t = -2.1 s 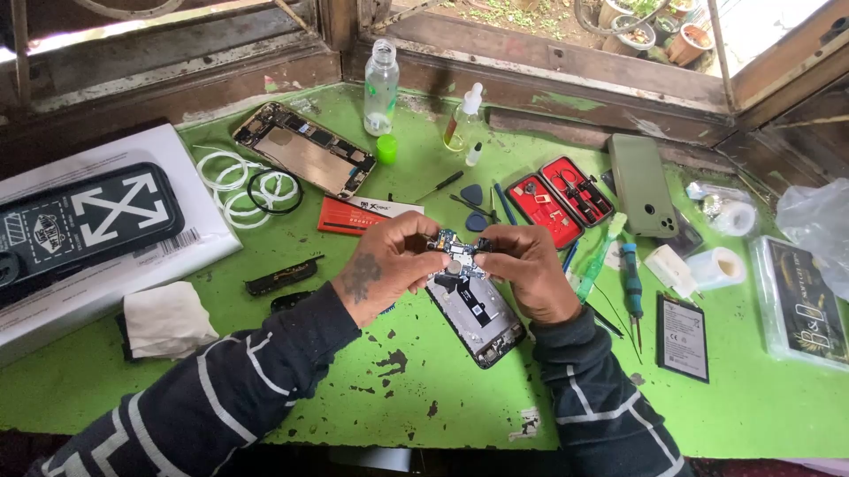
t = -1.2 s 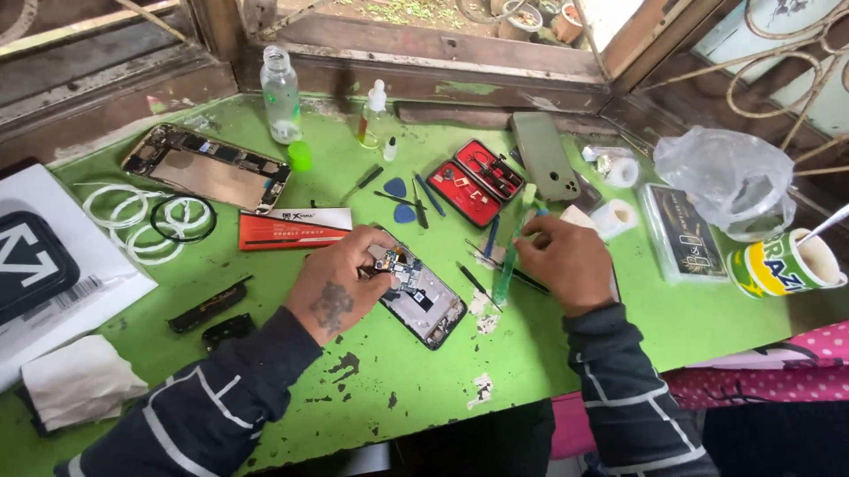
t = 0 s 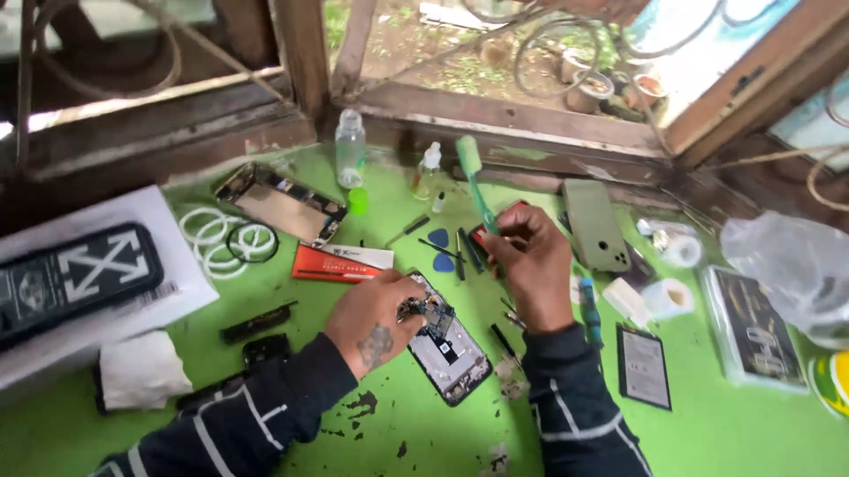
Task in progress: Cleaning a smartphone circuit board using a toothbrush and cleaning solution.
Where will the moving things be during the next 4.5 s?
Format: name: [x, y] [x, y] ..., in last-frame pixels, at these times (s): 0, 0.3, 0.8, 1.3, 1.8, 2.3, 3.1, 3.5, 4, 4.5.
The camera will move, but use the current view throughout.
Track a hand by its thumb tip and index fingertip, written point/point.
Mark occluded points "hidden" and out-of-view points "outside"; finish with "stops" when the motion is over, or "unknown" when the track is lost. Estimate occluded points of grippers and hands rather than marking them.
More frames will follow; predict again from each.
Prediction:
green toothbrush: [486, 212] [497, 222] [498, 216] [460, 235] [451, 250] [424, 282] [438, 277] [482, 225] stops
clear plastic bottle: [350, 150] [350, 150] [356, 146] [364, 214] [372, 229] [363, 238] [347, 254] [347, 149] stops
left hand: [421, 319]/[424, 301] [383, 224]/[359, 190] [369, 157]/[345, 125] [361, 232]/[383, 190] [368, 243]/[392, 218] [355, 286]/[368, 266] [366, 258]/[364, 246] [348, 127]/[343, 120] [355, 123]/[347, 125] [358, 117]/[323, 99]
right hand: [489, 236]/[500, 227] [505, 237]/[503, 223] [491, 247]/[499, 219] [473, 263]/[466, 233] [466, 278]/[455, 252] [438, 304]/[432, 290] [448, 294]/[437, 277] [488, 251]/[486, 231] [488, 251]/[487, 229] [497, 247]/[496, 226]

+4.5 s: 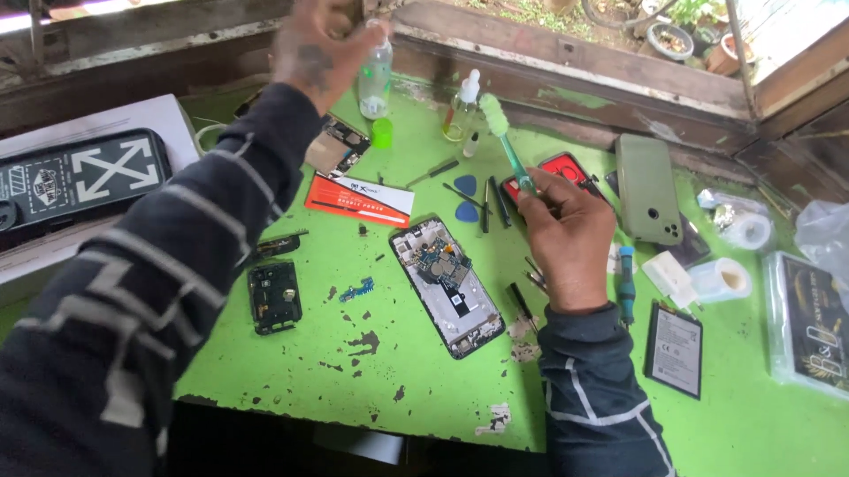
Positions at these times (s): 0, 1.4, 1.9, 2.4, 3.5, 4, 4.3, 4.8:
blue smartphone circuit board: [442, 264] [446, 263] [437, 221] [423, 216] [433, 226] [433, 229] [436, 224] [423, 201]
green toothbrush: [515, 164] [503, 176] [497, 180] [481, 229] [495, 228] [500, 229] [508, 224] [479, 241]
left hand: [386, 26]/[350, 3] [432, 266]/[437, 251] [433, 226]/[424, 214] [421, 220]/[422, 188] [422, 232]/[442, 201] [420, 232]/[443, 206] [421, 231]/[444, 203] [412, 200]/[430, 181]
right hand: [526, 193]/[528, 171] [519, 202]/[514, 183] [514, 220]/[512, 188] [491, 259]/[486, 230] [505, 248]/[498, 225] [507, 247]/[503, 226] [516, 241]/[512, 218] [484, 258]/[477, 232]

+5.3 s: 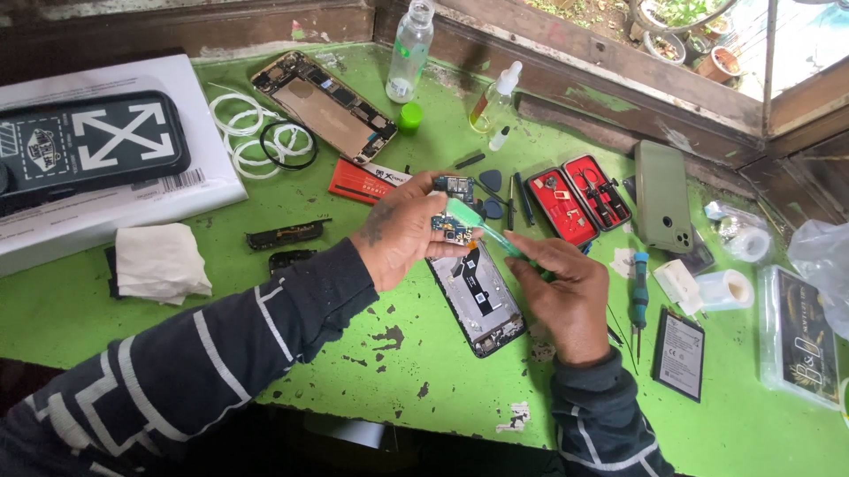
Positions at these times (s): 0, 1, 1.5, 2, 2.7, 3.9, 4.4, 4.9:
blue smartphone circuit board: [454, 209] [450, 204] [445, 202] [447, 200] [434, 210] [437, 234] [438, 238] [438, 230]
green toothbrush: [504, 244] [497, 253] [517, 249] [501, 257] [528, 235] [499, 247] stops
left hand: [448, 201]/[465, 183] [447, 197]/[460, 175] [441, 193]/[458, 172] [444, 194]/[458, 172] [436, 168]/[452, 178] [401, 150]/[484, 195] [419, 154]/[491, 205] [430, 156]/[476, 202]
right hand: [505, 261]/[506, 235] [502, 273]/[497, 250] [527, 268]/[519, 247] [512, 274]/[501, 253] [533, 260]/[533, 234] [507, 264]/[503, 241] stops

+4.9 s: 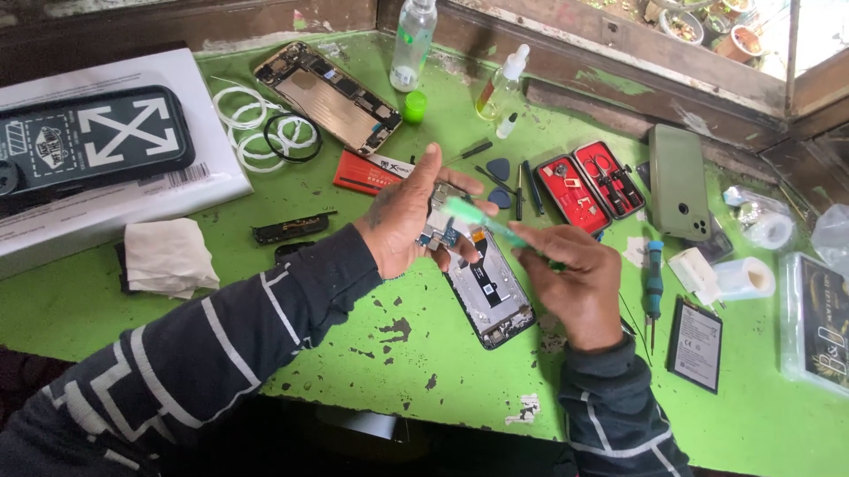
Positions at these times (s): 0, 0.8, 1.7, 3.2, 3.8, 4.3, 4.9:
blue smartphone circuit board: [443, 219] [438, 202] [438, 206] [446, 217] [443, 228] [443, 228] [438, 216]
green toothbrush: [507, 235] [490, 245] [506, 238] [492, 243] [509, 230] [513, 231] [494, 249]
left hand: [433, 142]/[481, 189] [438, 154]/[463, 168] [432, 147]/[472, 171] [441, 154]/[486, 188] [439, 155]/[491, 204] [434, 147]/[489, 210] [434, 147]/[475, 188]
right hand: [516, 251]/[508, 233] [501, 261]/[492, 238] [521, 257]/[507, 236] [511, 259]/[495, 240] [521, 248]/[509, 229] [524, 244]/[516, 226] [514, 261]/[497, 243]

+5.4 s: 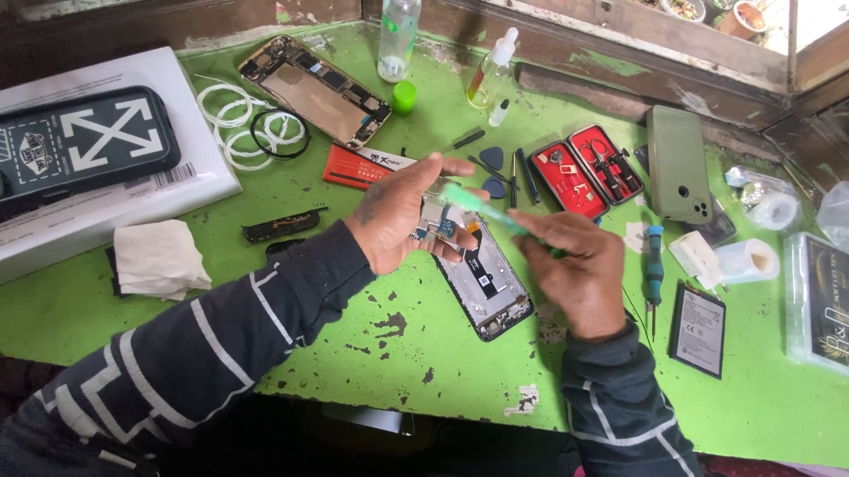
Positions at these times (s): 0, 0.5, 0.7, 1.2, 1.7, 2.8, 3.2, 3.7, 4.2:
blue smartphone circuit board: [435, 216] [435, 209] [427, 201] [439, 188] [443, 183] [456, 212] [440, 193] [415, 194] [436, 230]
green toothbrush: [505, 223] [496, 223] [512, 217] [518, 215] [500, 226] [484, 245] [500, 238] [540, 207] [539, 201]
left hand: [439, 155]/[473, 175] [437, 150]/[465, 169] [419, 143]/[458, 168] [432, 149]/[426, 158] [432, 155]/[422, 163] [450, 185]/[437, 188] [434, 158]/[419, 163] [429, 161]/[411, 138] [422, 235]/[452, 207]
right hand: [518, 238]/[509, 218] [509, 242]/[500, 228] [527, 231]/[516, 215] [520, 237]/[521, 208] [515, 244]/[504, 225] [510, 254]/[489, 240] [521, 250]/[505, 235] [553, 233]/[549, 210] [554, 228]/[551, 206]

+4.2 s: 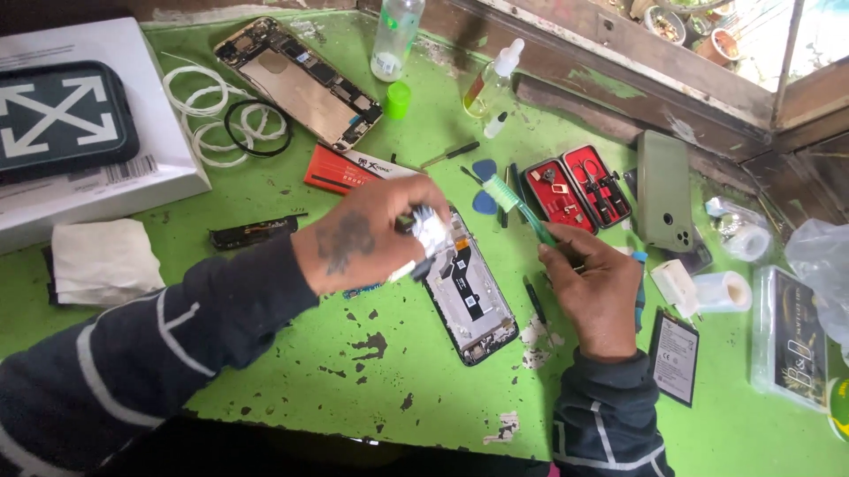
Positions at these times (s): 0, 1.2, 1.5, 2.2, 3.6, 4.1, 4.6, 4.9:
blue smartphone circuit board: [423, 241] [393, 290] [386, 302] stops
green toothbrush: [533, 223] [506, 246] [502, 242] [489, 250] [510, 239] [514, 234] [526, 229] [525, 231]
left hand: [414, 254]/[447, 227] [436, 345]/[441, 307] [443, 406]/[476, 328] [440, 386]/[475, 332] [434, 235]/[430, 241] [429, 236]/[427, 234] [431, 229]/[422, 236] [426, 224]/[421, 228]
right hand: [547, 251]/[545, 229] [522, 266]/[525, 238] [521, 264]/[524, 240] [508, 270]/[506, 251] [527, 259]/[527, 237] [529, 256]/[530, 233] [544, 251]/[544, 230] [541, 252]/[541, 232]

